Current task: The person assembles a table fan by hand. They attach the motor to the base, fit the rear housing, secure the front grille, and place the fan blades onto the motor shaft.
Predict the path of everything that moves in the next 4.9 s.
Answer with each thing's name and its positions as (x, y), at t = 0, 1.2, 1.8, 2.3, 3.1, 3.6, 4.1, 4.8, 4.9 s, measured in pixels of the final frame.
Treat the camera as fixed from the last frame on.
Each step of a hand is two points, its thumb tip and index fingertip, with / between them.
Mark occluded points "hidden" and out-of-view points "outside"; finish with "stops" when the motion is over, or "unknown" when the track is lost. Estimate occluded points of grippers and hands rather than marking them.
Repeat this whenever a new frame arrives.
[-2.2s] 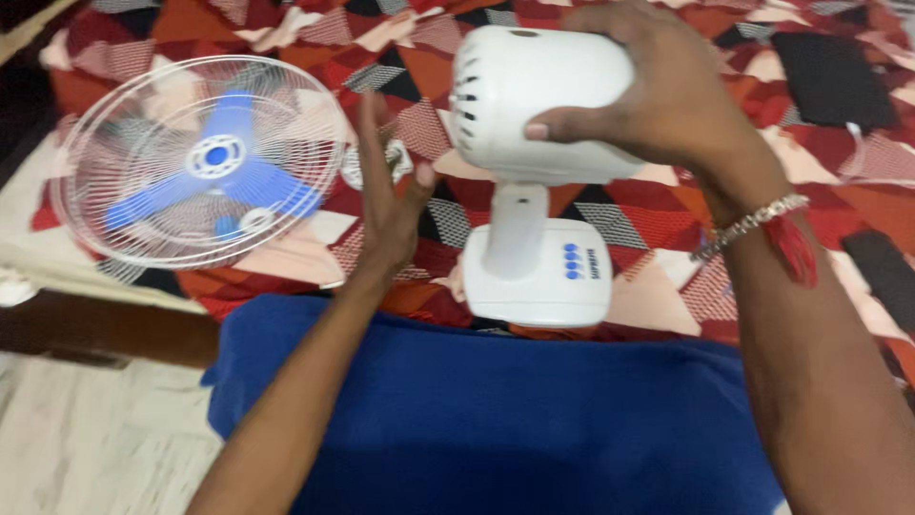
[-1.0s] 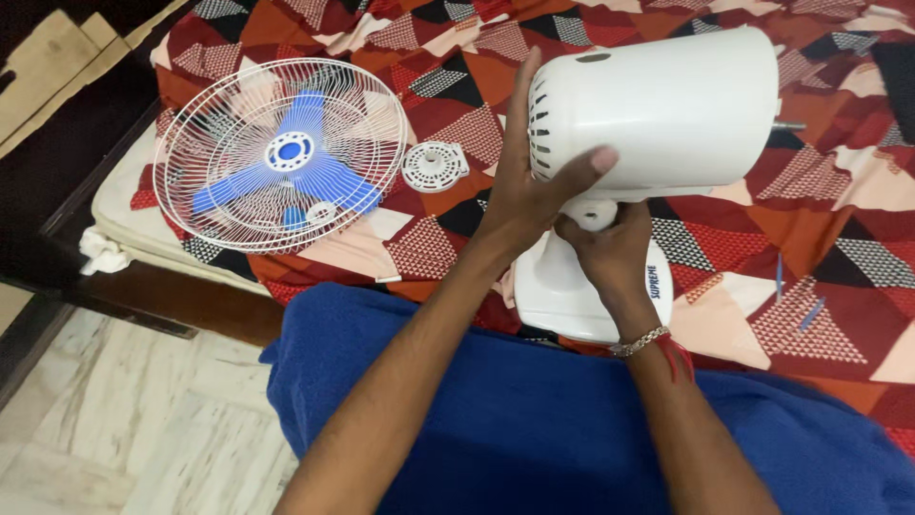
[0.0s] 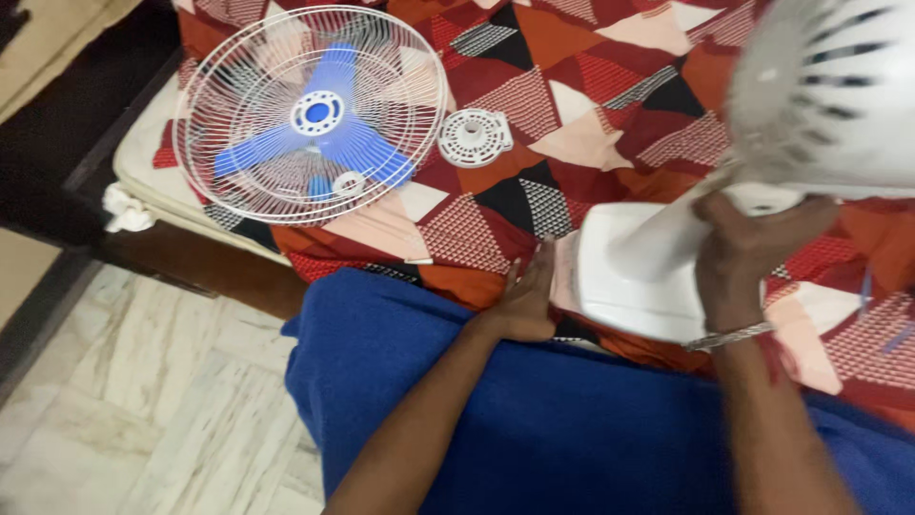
white table fan body with motor housing and base: (758, 193) (858, 201) (727, 185) (698, 189) (718, 184) (737, 174) (727, 203) (846, 285) (845, 308)
small white oscillation knob: (417, 262) (417, 262) (417, 262) (417, 262) (434, 192) (458, 89) (735, 15) (714, 192) (737, 224)
left hand: (547, 326)/(555, 239) (547, 268)/(542, 224) (549, 265)/(542, 239) (534, 232)/(533, 231) (426, 277)/(423, 264) (465, 105)/(466, 74) (829, 2)/outside (756, 180)/(701, 138) (785, 211)/(733, 166)
right hand: (711, 204)/(809, 164) (815, 206)/outside (656, 193)/(699, 164) (658, 201)/(684, 174) (661, 198)/(689, 166) (659, 209)/(702, 167) (655, 234)/(697, 194) outside (841, 298)/outside

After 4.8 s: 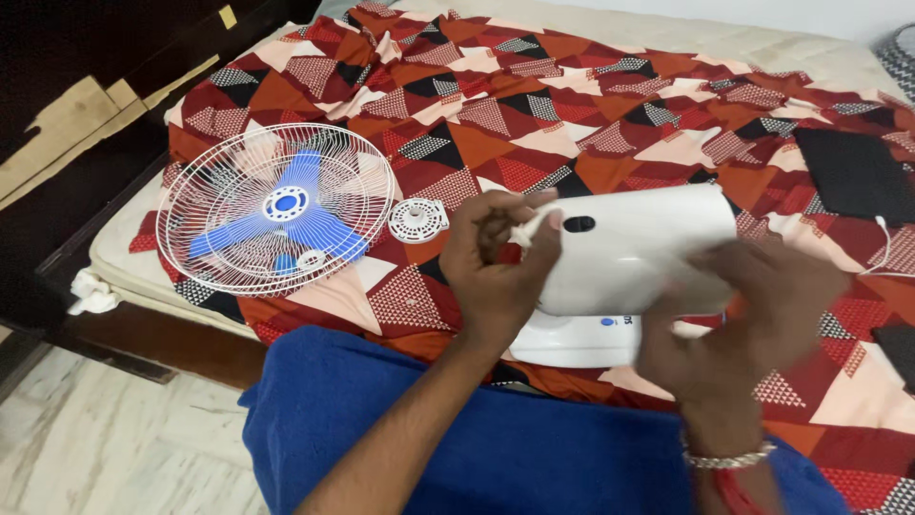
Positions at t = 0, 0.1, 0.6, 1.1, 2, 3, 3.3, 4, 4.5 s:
white table fan body with motor housing and base: (608, 279) (597, 286) (589, 308) (598, 337) (583, 354) (585, 325) (589, 326) (597, 320) (586, 307)
small white oscillation knob: (532, 229) (544, 246) (499, 285) (528, 321) (547, 307) (592, 277) (559, 274) (569, 268) (566, 251)
left hand: (553, 223)/(518, 199) (569, 238)/(534, 213) (538, 281)/(514, 249) (552, 325)/(525, 250) (583, 412)/(544, 277) (593, 369)/(557, 246) (597, 367)/(556, 244) (605, 360)/(563, 237) (600, 348)/(559, 233)
right hand: (677, 277)/(710, 248) (600, 283)/(619, 225) (532, 351)/(584, 250) (535, 372)/(556, 299) (570, 316)/(565, 289) (604, 292)/(584, 263) (574, 280)/(561, 255) (610, 275)/(575, 253) (570, 271)/(567, 240)

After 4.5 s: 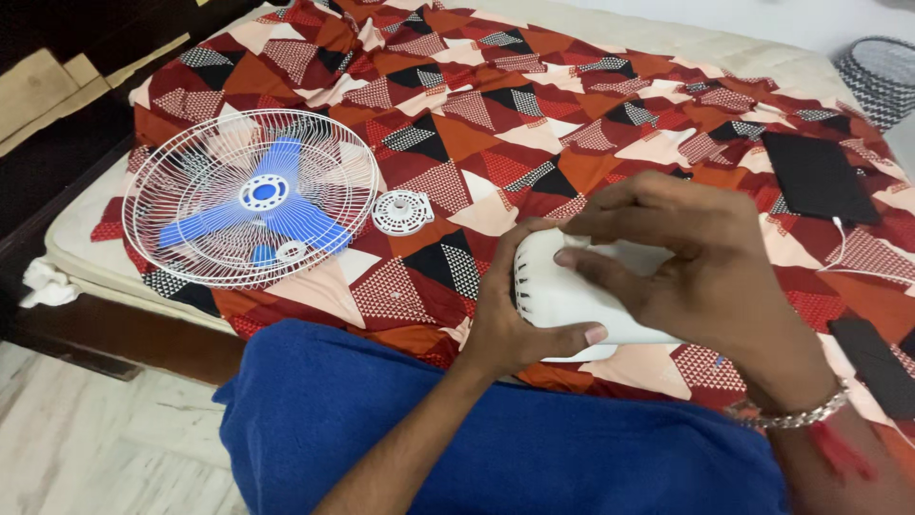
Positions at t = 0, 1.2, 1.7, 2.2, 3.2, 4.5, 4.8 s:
white table fan body with motor housing and base: (586, 298) (589, 277) (590, 276) (592, 268) stops
small white oscillation knob: (575, 240) (569, 212) (574, 208) (575, 196) (571, 179) (577, 183) (577, 184)
left hand: (600, 337)/(560, 225) (597, 301)/(556, 197) (595, 299)/(560, 193) (596, 291)/(559, 196) (592, 267)/(555, 181) stops
right hand: (576, 260)/(574, 230) (566, 225)/(551, 198) (573, 236)/(561, 171) (555, 213)/(559, 140) (573, 191)/(556, 114) (579, 203)/(563, 121) (587, 199)/(561, 114)

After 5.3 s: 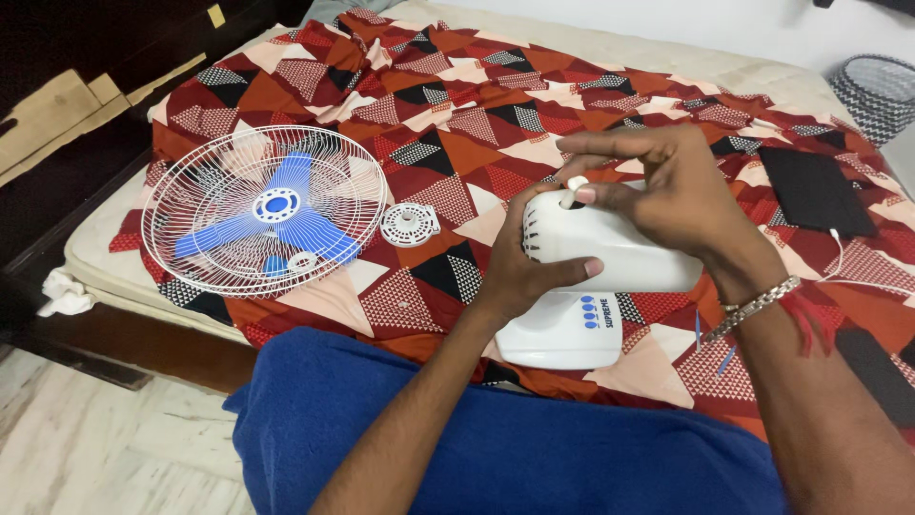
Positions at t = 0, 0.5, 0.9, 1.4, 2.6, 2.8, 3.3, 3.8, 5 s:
white table fan body with motor housing and base: (593, 265) (590, 264) (585, 261) (582, 259) (584, 265) (583, 262) (569, 259) (533, 244) (596, 292)
small white oscillation knob: (575, 187) (574, 182) hidden hidden (564, 178) (559, 176) (546, 169) (478, 158) hidden
left hand: (594, 268)/(558, 188) (594, 266)/(558, 186) (592, 260)/(554, 184) (596, 256)/(557, 180) (591, 262)/(557, 181) (591, 260)/(554, 180) (564, 249)/(537, 175) (496, 224)/(478, 163) (466, 320)/(457, 268)
right hand: (574, 195)/(556, 136) (563, 194)/(574, 170) (561, 177)/(572, 162) (565, 178)/(574, 158) (558, 201)/(557, 154) (568, 188)/(597, 181) (563, 188)/(532, 146) (507, 295)/(564, 250) (568, 306)/(569, 274)

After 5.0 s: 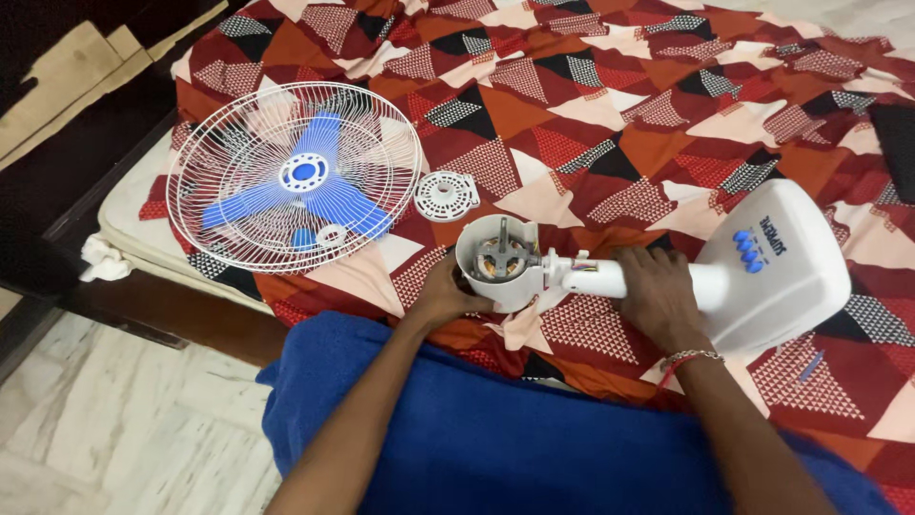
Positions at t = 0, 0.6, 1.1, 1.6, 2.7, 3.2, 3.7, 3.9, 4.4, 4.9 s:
white table fan body with motor housing and base: (650, 279) (647, 285) (640, 284) (645, 289) (634, 285) (636, 280) (635, 280) (633, 278) stops
round white slotted motor cover: (445, 195) (445, 195) (459, 188) (499, 207) (482, 237) (483, 223) (485, 216) (487, 211) (484, 210) (482, 205)
left hand: (498, 308)/(490, 248) (437, 237)/(449, 207) (448, 201)/(447, 188) (472, 233)/(494, 209) (485, 261)/(453, 233) (517, 297)/(483, 228) (469, 248)/(477, 227) (467, 249)/(470, 226) (467, 257)/(475, 227) (474, 261)/(481, 227)
right hand: (615, 292)/(618, 257) (595, 305)/(588, 262) (591, 305)/(585, 263) (590, 309)/(587, 265) (559, 290)/(572, 221) (514, 290)/(525, 226) (519, 295)/(529, 231) (509, 292)/(524, 227) (508, 292)/(515, 224) (511, 296)/(512, 222)

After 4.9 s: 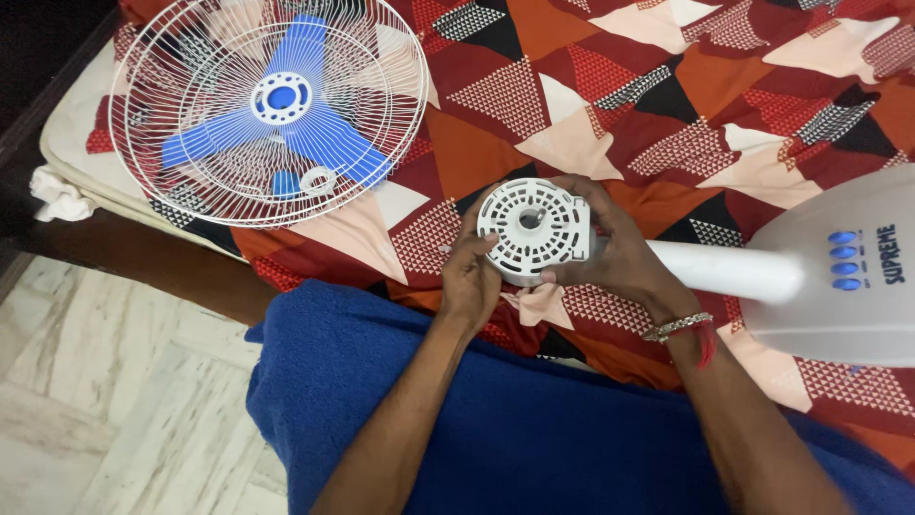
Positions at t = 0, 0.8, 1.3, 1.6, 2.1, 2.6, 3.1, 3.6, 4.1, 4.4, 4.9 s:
left hand: (492, 238)/(502, 189) (495, 233)/(490, 194) (492, 228)/(503, 200) (487, 222)/(498, 196) (490, 238)/(500, 191) (477, 201)/(506, 188) (495, 205)/(510, 191) (490, 203)/(506, 192) (508, 198)/(524, 187) (553, 200)/(546, 209) (554, 208)/(549, 212)
right hand: (540, 287)/(545, 187) (527, 277)/(561, 186) (504, 259)/(560, 207) (502, 253)/(573, 197) (545, 206)/(530, 192) (508, 196)/(514, 198) (528, 183)/(524, 187) (578, 218)/(559, 219) (576, 221)/(555, 206) (576, 216)/(556, 202) (578, 214)/(565, 205)

